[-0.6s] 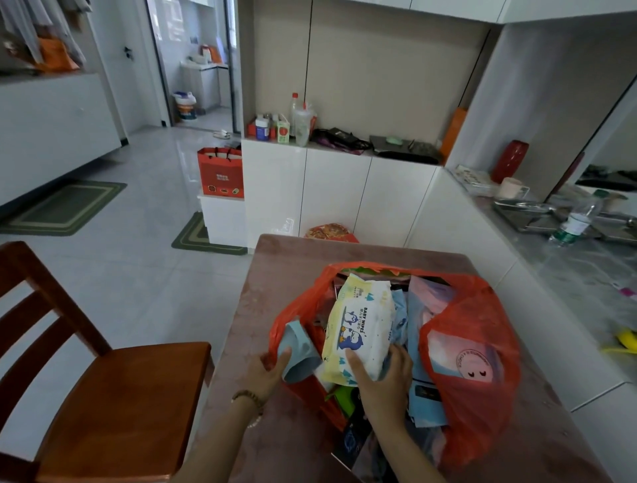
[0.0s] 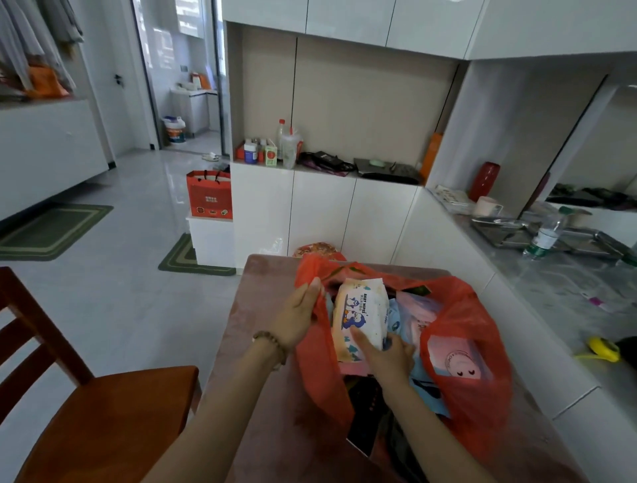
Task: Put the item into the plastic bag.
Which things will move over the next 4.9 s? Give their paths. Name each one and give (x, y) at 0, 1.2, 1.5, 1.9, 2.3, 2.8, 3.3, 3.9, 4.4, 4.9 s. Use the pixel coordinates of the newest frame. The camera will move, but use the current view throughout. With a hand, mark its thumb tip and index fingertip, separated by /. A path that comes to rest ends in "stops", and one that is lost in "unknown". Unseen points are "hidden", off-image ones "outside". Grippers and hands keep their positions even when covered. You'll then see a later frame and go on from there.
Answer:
red plastic bag: (408, 359) (417, 372) (424, 351) (426, 356) (407, 401) (408, 449) (407, 465) (414, 453) (430, 466) outside
yellow and white baby wipes pack: (360, 319) (407, 338) (432, 334) (439, 315) (421, 370) (407, 436) (409, 459) stops
left hand: (318, 278)/(319, 304) (400, 258)/(397, 287) (413, 208)/(410, 236) (412, 114)/(426, 147) (391, 203)/(401, 233) (399, 280)/(410, 309) (441, 343)/(430, 358) (504, 453)/(449, 399) outside/(454, 427) (481, 451)/(459, 435)
right hand: (351, 329)/(376, 336) (482, 285)/(492, 314) (514, 218)/(524, 249) (581, 138)/(591, 158) (545, 230)/(545, 246) (514, 315)/(523, 339) (563, 438)/(572, 386) outside outside outside

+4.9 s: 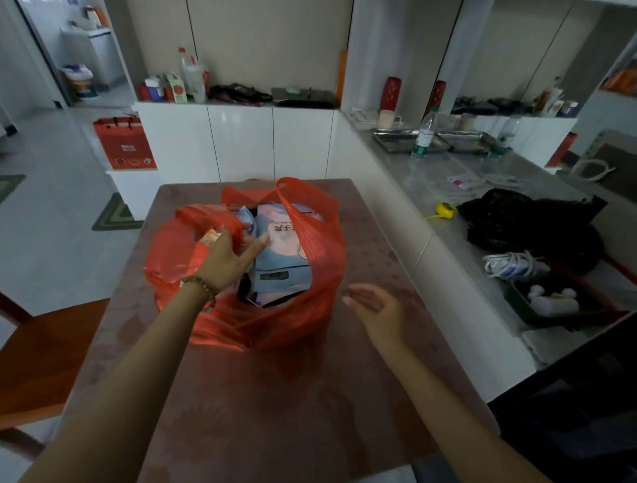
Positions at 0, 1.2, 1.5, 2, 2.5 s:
red plastic bag: (251, 269) (210, 256) (222, 243) (262, 252) (267, 271)
yellow and white baby wipes pack: (209, 244) (205, 247) (204, 226) (238, 240) (231, 259)
left hand: (264, 236)/(255, 234) (160, 126)/(175, 141) (145, 91)/(152, 111) (177, 113)/(187, 135) (190, 168)/(182, 190)
right hand: (345, 304)/(350, 291) (272, 128)/(266, 131) (329, 106)/(318, 104) (343, 126)/(331, 128) (332, 167)/(335, 159)

